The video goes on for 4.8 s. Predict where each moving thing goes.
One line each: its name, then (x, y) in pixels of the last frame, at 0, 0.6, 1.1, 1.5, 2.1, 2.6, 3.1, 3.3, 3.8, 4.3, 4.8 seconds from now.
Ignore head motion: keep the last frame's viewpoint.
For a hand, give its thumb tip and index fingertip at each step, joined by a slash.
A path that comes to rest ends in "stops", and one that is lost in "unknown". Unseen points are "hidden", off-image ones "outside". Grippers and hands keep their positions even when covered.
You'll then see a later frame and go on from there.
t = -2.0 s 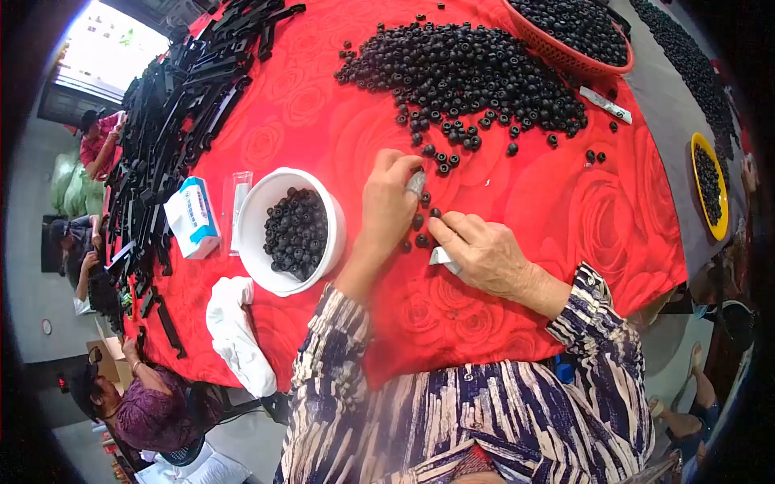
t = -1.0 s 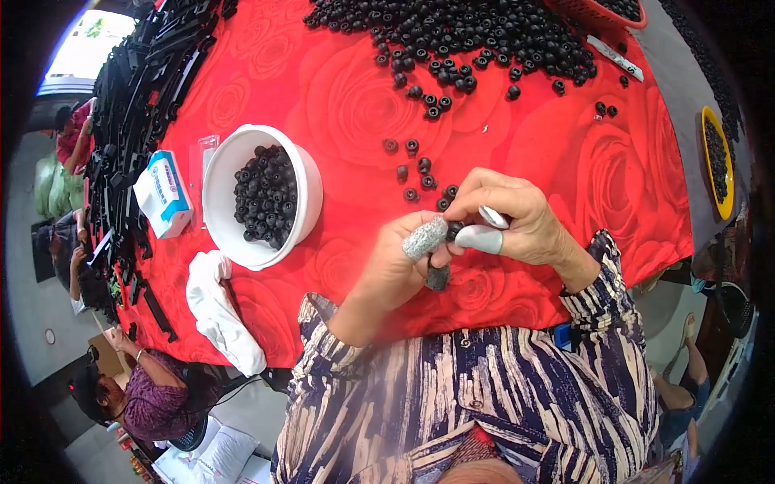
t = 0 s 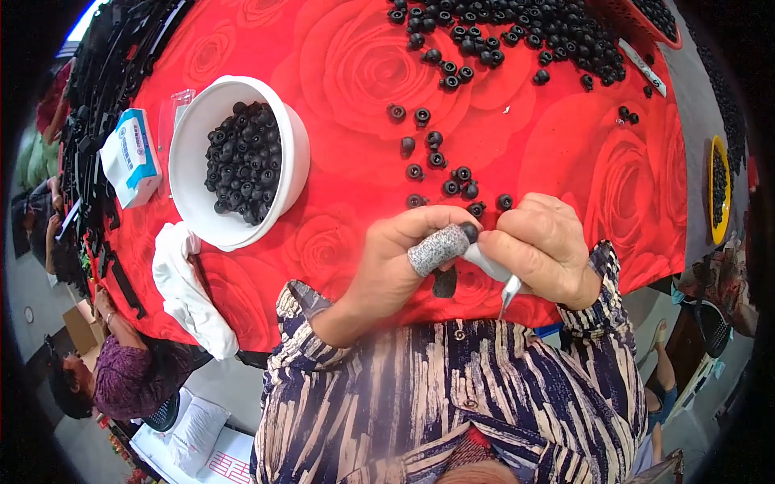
small knife with white-wrapped handle: (510, 292) (482, 205) (480, 210) (478, 211) (477, 211) (474, 216) (486, 243) (482, 208) (474, 210) stops
left hand: (456, 242)/(472, 222) (446, 230)/(462, 207) (448, 229)/(463, 205) (447, 227)/(461, 204) (444, 226)/(462, 208) (443, 226)/(463, 209) (442, 223)/(463, 209) (445, 225)/(466, 208) stops
right hand: (485, 258)/(487, 235) (493, 219)/(481, 193) (488, 225)/(483, 199) (489, 230)/(480, 204) (484, 231)/(478, 203) (484, 233)/(478, 208) (489, 256)/(482, 233) (486, 224)/(481, 208) stops

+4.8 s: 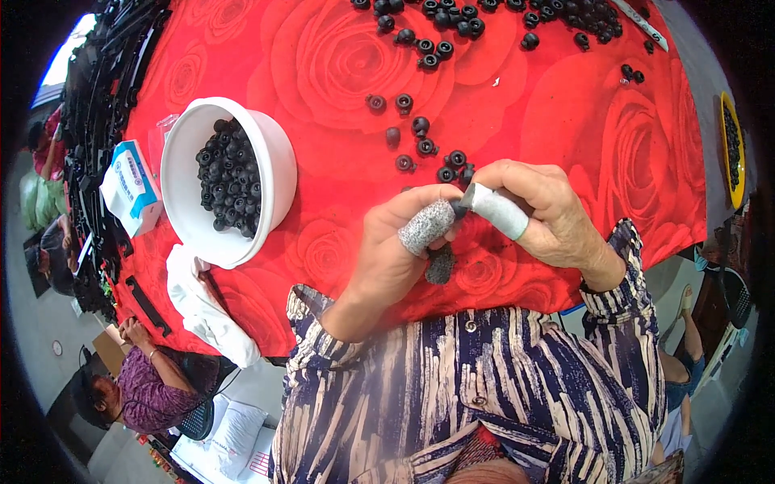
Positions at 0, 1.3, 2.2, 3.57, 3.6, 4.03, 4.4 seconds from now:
small knife with white-wrapped handle: (471, 196) (514, 261) (509, 237) (514, 274) (511, 278) (514, 294) (510, 280)
black plastic bead: (405, 191) (405, 191) (426, 190) hidden hidden (460, 238) (454, 229)
left hand: (438, 214)/(457, 190) (323, 257)/(320, 235) (425, 206)/(421, 184) (451, 249)/(467, 232) (450, 245)/(466, 229) (452, 249)/(465, 224) (445, 243)/(458, 219)
right hand: (485, 213)/(477, 192) (468, 242)/(491, 230) (474, 229)/(487, 199) (473, 262)/(463, 234) (476, 260)/(463, 232) (493, 255)/(476, 233) (480, 251)/(480, 230)

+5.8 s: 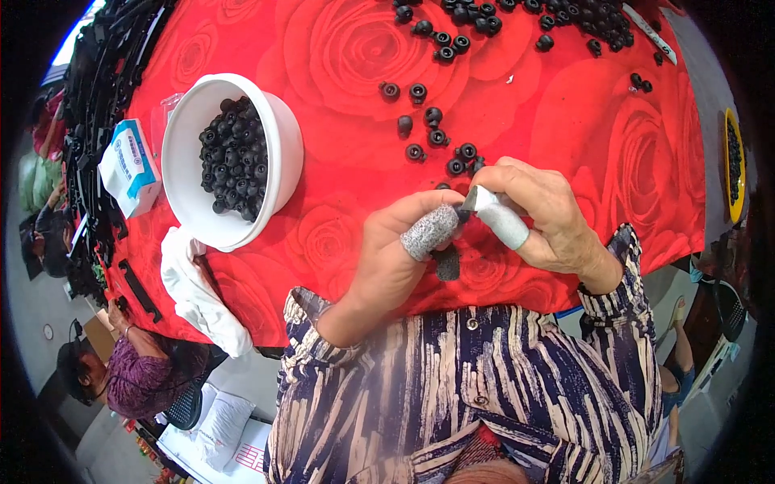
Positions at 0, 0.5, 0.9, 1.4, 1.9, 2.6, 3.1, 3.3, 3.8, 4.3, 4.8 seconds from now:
small knife with white-wrapped handle: (478, 200) (478, 210) (477, 208) (488, 227) (504, 280) (519, 241) (533, 223) (526, 214) (527, 220) (514, 271) (518, 296)
black plastic bead: (414, 152) (414, 152) (414, 152) (414, 152) (414, 152) (414, 152) (448, 172) (461, 180) (484, 231) stops
left hand: (442, 217)/(459, 195) (441, 224)/(465, 204) (442, 220)/(465, 205) (451, 209)/(471, 210) (447, 224)/(470, 218) (400, 171)/(388, 154) (406, 152)/(419, 154) (442, 171)/(461, 169) (465, 229)/(477, 219) (458, 233)/(474, 210) (466, 242)/(484, 221)
right hand: (490, 218)/(479, 186) (492, 221)/(481, 198) (486, 226)/(477, 198) (478, 232)/(475, 197) (483, 243)/(484, 223) (486, 216)/(504, 201) (489, 215)/(505, 190) (475, 217)/(495, 179) (484, 249)/(485, 220) (493, 238)/(484, 216) (508, 250)/(497, 232)

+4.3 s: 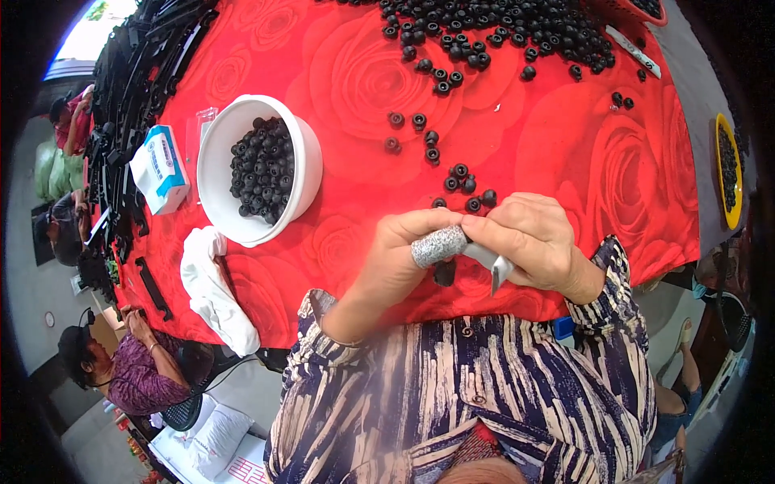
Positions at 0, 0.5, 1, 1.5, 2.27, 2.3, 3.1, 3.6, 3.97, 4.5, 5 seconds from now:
small knife with white-wrapped handle: (500, 272) (504, 295) (512, 250) (505, 241) (498, 246) (498, 244) (502, 267) (505, 230) (473, 208) (471, 212) (471, 216)
black plastic bead: (473, 239) (471, 238) (468, 237) (471, 237) (469, 230) (469, 231) (460, 227) (455, 225) (455, 224) (458, 224) (460, 228)
right hand: (483, 246)/(470, 222) (497, 257)/(481, 235) (464, 256)/(468, 220) (463, 257)/(474, 225) (464, 252)/(470, 219) (462, 253)/(470, 219) (480, 251)/(464, 215) (480, 245)/(480, 210) (482, 222)/(475, 195) (481, 224)/(473, 198) (483, 226)/(474, 203)

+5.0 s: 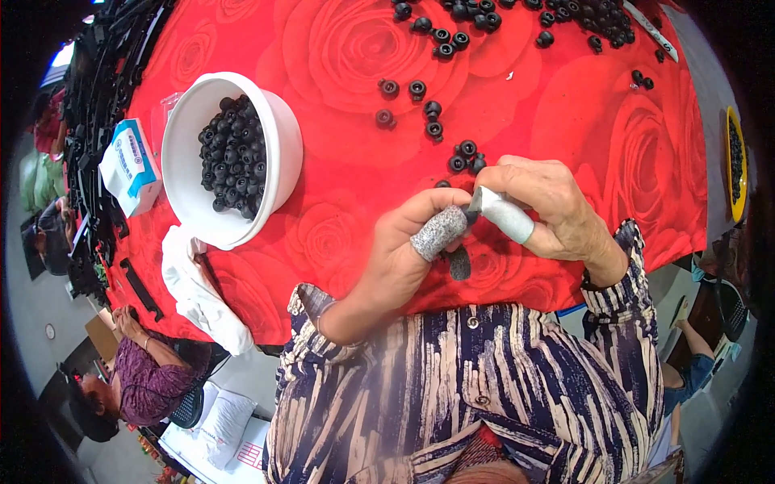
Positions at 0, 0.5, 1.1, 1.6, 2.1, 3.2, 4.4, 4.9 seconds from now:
small knife with white-wrapped handle: (480, 200) (479, 199) (482, 206) (496, 245) (521, 265) (529, 207) (522, 246) (521, 280)
black plastic bead: (442, 185) (442, 185) (442, 185) (442, 185) (442, 185) hidden (481, 227) (481, 227)
left hand: (450, 219)/(471, 203) (451, 216)/(469, 196) (454, 218)/(471, 200) (465, 225)/(488, 223) (464, 224)/(484, 217) (427, 179)/(431, 156) (460, 234)/(480, 220) (462, 226)/(479, 210)
right hand: (493, 211)/(484, 185) (497, 213)/(484, 188) (495, 216)/(487, 193) (482, 248)/(476, 211) (484, 243)/(494, 224) (499, 198)/(510, 177) (478, 250)/(480, 213) (493, 245)/(491, 216)

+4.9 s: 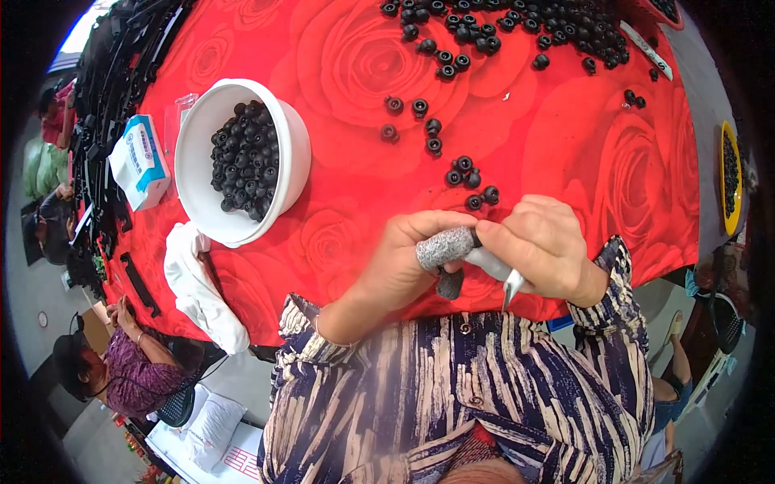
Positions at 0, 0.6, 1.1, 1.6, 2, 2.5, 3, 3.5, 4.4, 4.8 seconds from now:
small knife with white-wrapped handle: (511, 287) (485, 206) (478, 210) (479, 211) (478, 215) (461, 271) (483, 243) (497, 205) (476, 208) (477, 207)
black plastic bead: (475, 237) (467, 224) (465, 225) (465, 223) (464, 224) (449, 203) (466, 223) stops
left hand: (457, 235)/(474, 221) (454, 229)/(468, 212) (452, 230)/(465, 213) (451, 229)/(466, 214) (453, 225)/(463, 214) (441, 207)/(453, 201) (453, 219)/(471, 213) (447, 216)/(464, 209) stops
right hand: (486, 255)/(484, 225) (493, 220)/(478, 187) (488, 224)/(474, 198) (488, 229)/(476, 201) (485, 232)/(474, 203) (480, 262)/(472, 242) (478, 242)/(469, 205) (486, 229)/(482, 195) (486, 224)/(469, 194) (486, 225)/(470, 194)

